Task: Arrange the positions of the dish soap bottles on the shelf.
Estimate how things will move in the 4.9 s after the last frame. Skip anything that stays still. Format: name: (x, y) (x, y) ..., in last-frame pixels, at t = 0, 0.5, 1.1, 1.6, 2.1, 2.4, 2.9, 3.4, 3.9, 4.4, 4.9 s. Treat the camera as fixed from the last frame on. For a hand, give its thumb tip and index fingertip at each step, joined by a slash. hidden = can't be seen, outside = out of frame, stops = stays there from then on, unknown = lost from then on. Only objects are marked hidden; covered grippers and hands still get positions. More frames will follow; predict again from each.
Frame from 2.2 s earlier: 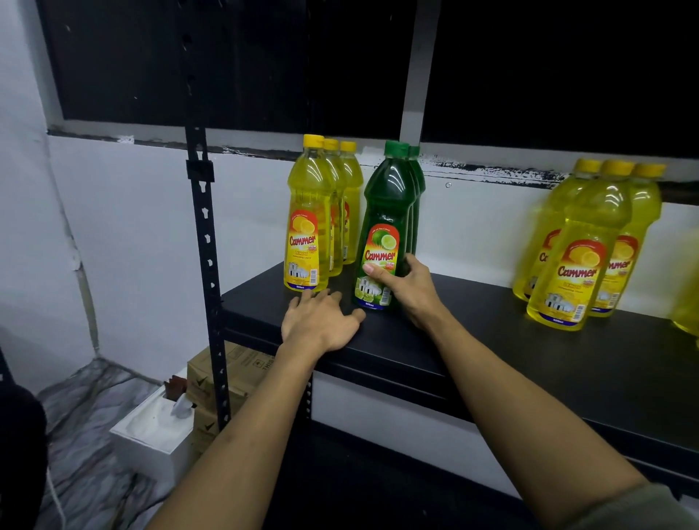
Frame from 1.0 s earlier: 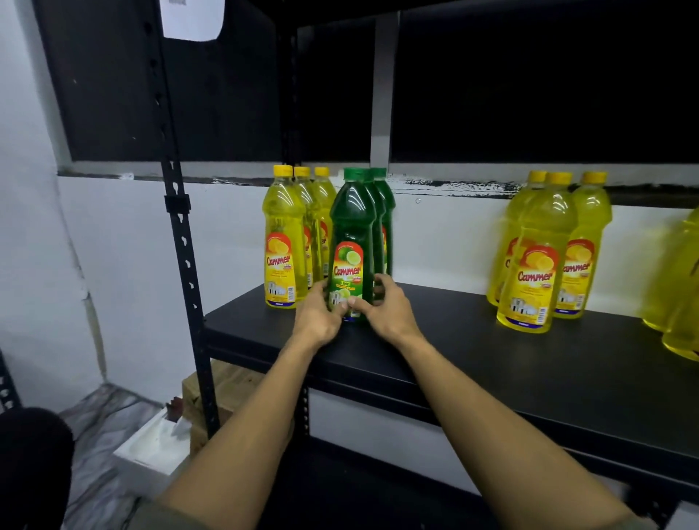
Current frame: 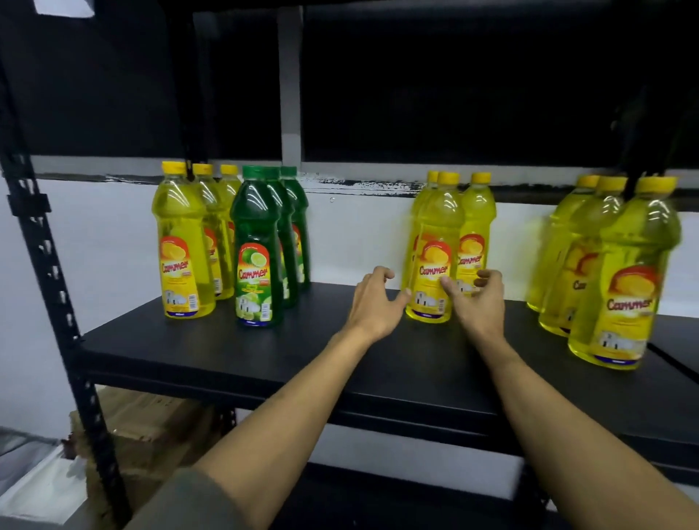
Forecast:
yellow dish soap bottle: (437, 248) (428, 248) (361, 242) (342, 231) stops
yellow dish soap bottle: (416, 235) (416, 235) (416, 235) (416, 235) (416, 235) (416, 235) (416, 235) (416, 235) (426, 236) (425, 247) (402, 259)
left hand: (409, 289)/(394, 273) (415, 292)/(404, 279) (338, 316)/(328, 308) (337, 317)/(330, 303) (337, 318)/(331, 304) (337, 318)/(331, 304) (337, 318)/(331, 305) (342, 315)/(330, 312) (433, 283)/(405, 266) (422, 304)/(402, 280) (365, 325)/(353, 317)
right hand: (439, 278)/(471, 275) (417, 272)/(444, 262) (346, 270)/(359, 261) (327, 258)/(340, 252) (331, 255)/(347, 252) (334, 254)/(347, 251) (334, 250)/(353, 254) (423, 306)/(437, 294) (448, 287)/(468, 278) (426, 281)/(446, 266) (384, 294)/(404, 271)

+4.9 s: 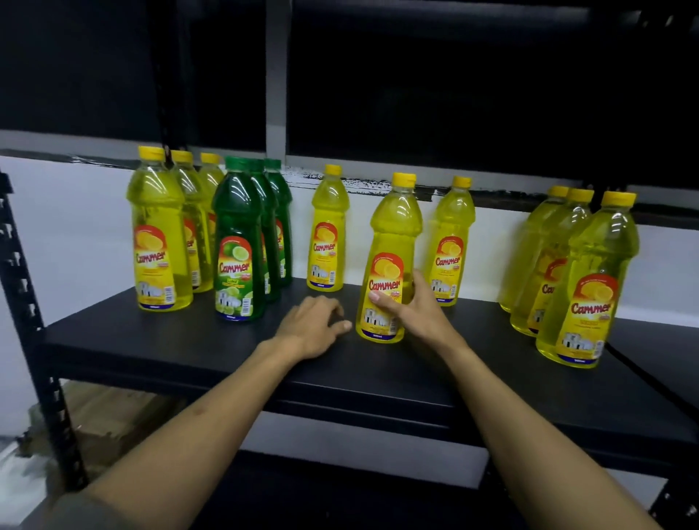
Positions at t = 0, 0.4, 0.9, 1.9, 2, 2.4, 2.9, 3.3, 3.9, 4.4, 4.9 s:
yellow dish soap bottle: (391, 259) (338, 248) (322, 240) (322, 238) (322, 238) (323, 238) (329, 237) stops
yellow dish soap bottle: (451, 243) (451, 243) (451, 243) (451, 243) (451, 243) (451, 243) (451, 243) (451, 243) (448, 243) (452, 262) (383, 266)
left hand: (352, 322)/(339, 314) (313, 322)/(302, 313) (317, 323)/(306, 309) (316, 323)/(304, 308) (317, 322)/(304, 307) (316, 323)/(304, 306) (322, 321)/(321, 309) (440, 318)/(425, 308) (445, 288)/(428, 277) (443, 316)/(432, 301) (365, 332)/(339, 341)
right hand: (372, 293)/(391, 271) (320, 283)/(334, 267) (308, 274)/(318, 263) (309, 270)/(321, 261) (309, 270)/(321, 261) (308, 270)/(320, 262) (377, 318)/(382, 315) (463, 301)/(463, 311) (451, 268)/(461, 280) (437, 284)/(446, 274) (366, 294)/(374, 278)

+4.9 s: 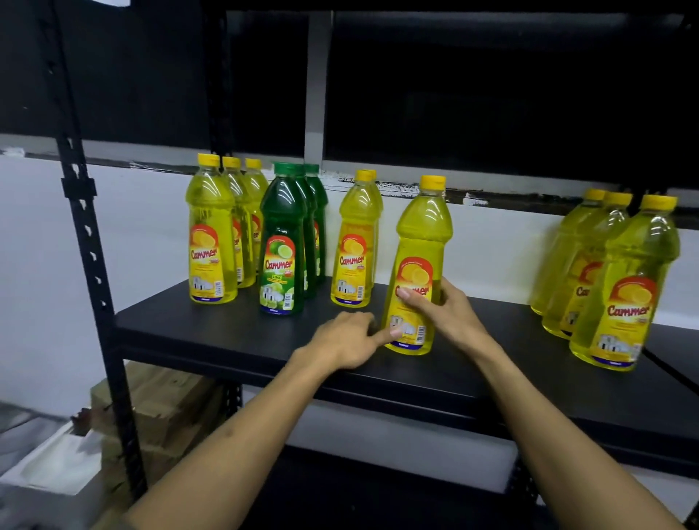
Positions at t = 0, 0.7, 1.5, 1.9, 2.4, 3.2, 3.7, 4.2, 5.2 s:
yellow dish soap bottle: (418, 266) (342, 249) (349, 248) stops
yellow dish soap bottle: (630, 284) (630, 284) (630, 284) (630, 284) (630, 284) (630, 284) (630, 284) (626, 283) (473, 259)
left hand: (401, 328)/(374, 336) (332, 312)/(317, 292) (336, 323)/(319, 286) (335, 323)/(323, 284) (336, 320)/(323, 290) (361, 350)/(338, 342) (470, 366)/(447, 359) (632, 350)/(589, 325) (440, 327)/(412, 306)
right hand: (403, 291)/(409, 277) (326, 273)/(339, 261) (336, 272)/(346, 261) (339, 271)/(350, 262) (338, 274)/(350, 266) (366, 345)/(382, 341) (502, 367)/(510, 370) (612, 312)/(659, 296) (458, 291)/(469, 279)

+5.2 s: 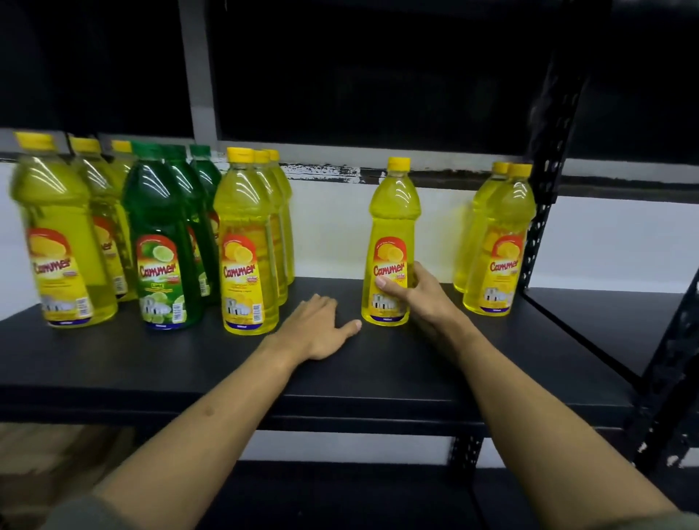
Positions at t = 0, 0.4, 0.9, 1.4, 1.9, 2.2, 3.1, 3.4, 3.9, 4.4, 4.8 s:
yellow dish soap bottle: (391, 243) (346, 227) (338, 222) stops
yellow dish soap bottle: (503, 240) (503, 240) (503, 240) (503, 240) (503, 240) (503, 240) (510, 240) (507, 246) (467, 258) (381, 253) (351, 244)
left hand: (360, 320)/(333, 299) (347, 314)/(325, 301) (345, 315)/(325, 297) (345, 315)/(327, 298) (345, 315)/(327, 297) (346, 315)/(328, 298) (505, 277)/(474, 258) (494, 283)/(477, 273) (453, 301)/(440, 286) (351, 339)/(331, 313) (346, 337)/(323, 313)
right hand: (375, 279)/(389, 264) (329, 261)/(342, 249) (325, 253)/(342, 244) (325, 250)/(342, 242) (329, 250)/(343, 241) (331, 249)/(356, 245) (511, 260)/(538, 255) (492, 266)/(505, 259) (448, 292)/(471, 271) (365, 273)/(377, 263) (334, 264)/(349, 257)

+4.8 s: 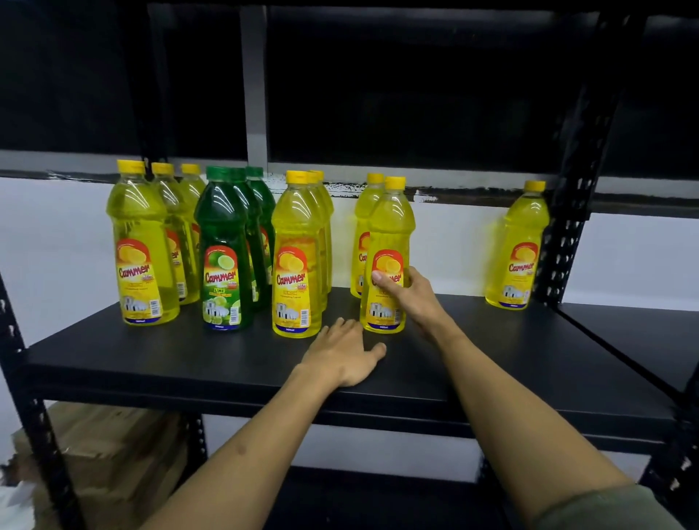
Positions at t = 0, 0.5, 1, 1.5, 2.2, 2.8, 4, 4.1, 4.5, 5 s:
yellow dish soap bottle: (389, 256) (374, 248) (372, 248) (372, 246) (367, 244) (367, 244) (367, 244) (367, 244) (367, 244) hidden
yellow dish soap bottle: (520, 246) (520, 246) (520, 246) (520, 246) (520, 246) (527, 245) (418, 279) (401, 276) (375, 265) (368, 259)
left hand: (384, 342)/(360, 320) (384, 342)/(358, 318) (386, 343)/(360, 318) (386, 342)/(359, 317) (479, 311)/(470, 307) (529, 275)/(501, 270) (410, 334)/(388, 310) (373, 332)/(355, 325) (303, 341)/(286, 353) (314, 324)/(262, 303)
right hand: (373, 274)/(385, 268) (362, 270)/(371, 262) (362, 270)/(368, 262) (362, 271)/(368, 264) (508, 298)/(539, 295) (535, 260)/(529, 270) (396, 301)/(408, 286) (381, 297)/(395, 283) (360, 287)/(373, 277) (354, 282)/(367, 271)

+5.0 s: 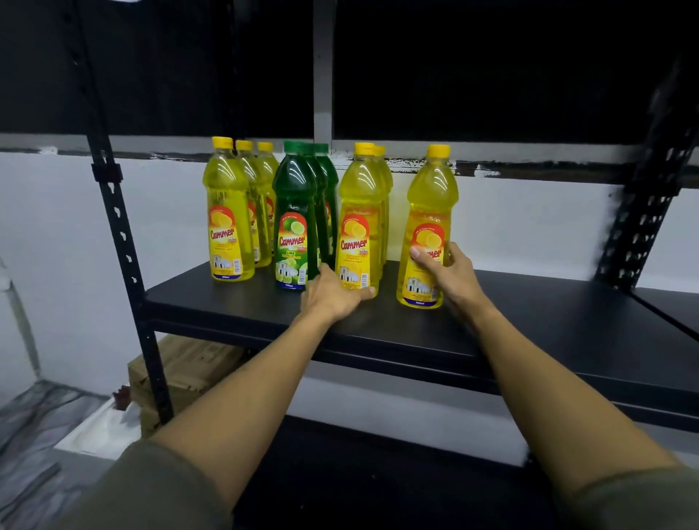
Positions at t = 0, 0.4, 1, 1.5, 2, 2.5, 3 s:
left hand: (373, 287)/(326, 267) (371, 285)/(328, 265) (370, 287)/(330, 271) (372, 289)/(331, 273) (369, 288)/(331, 272) (368, 288)/(331, 273) (357, 314)/(341, 302)
right hand: (413, 250)/(425, 243) (416, 251)/(427, 242) (414, 255)/(425, 246) (415, 255)/(428, 248) (414, 259)/(426, 249) (413, 261)/(426, 251) (441, 326)/(453, 345)

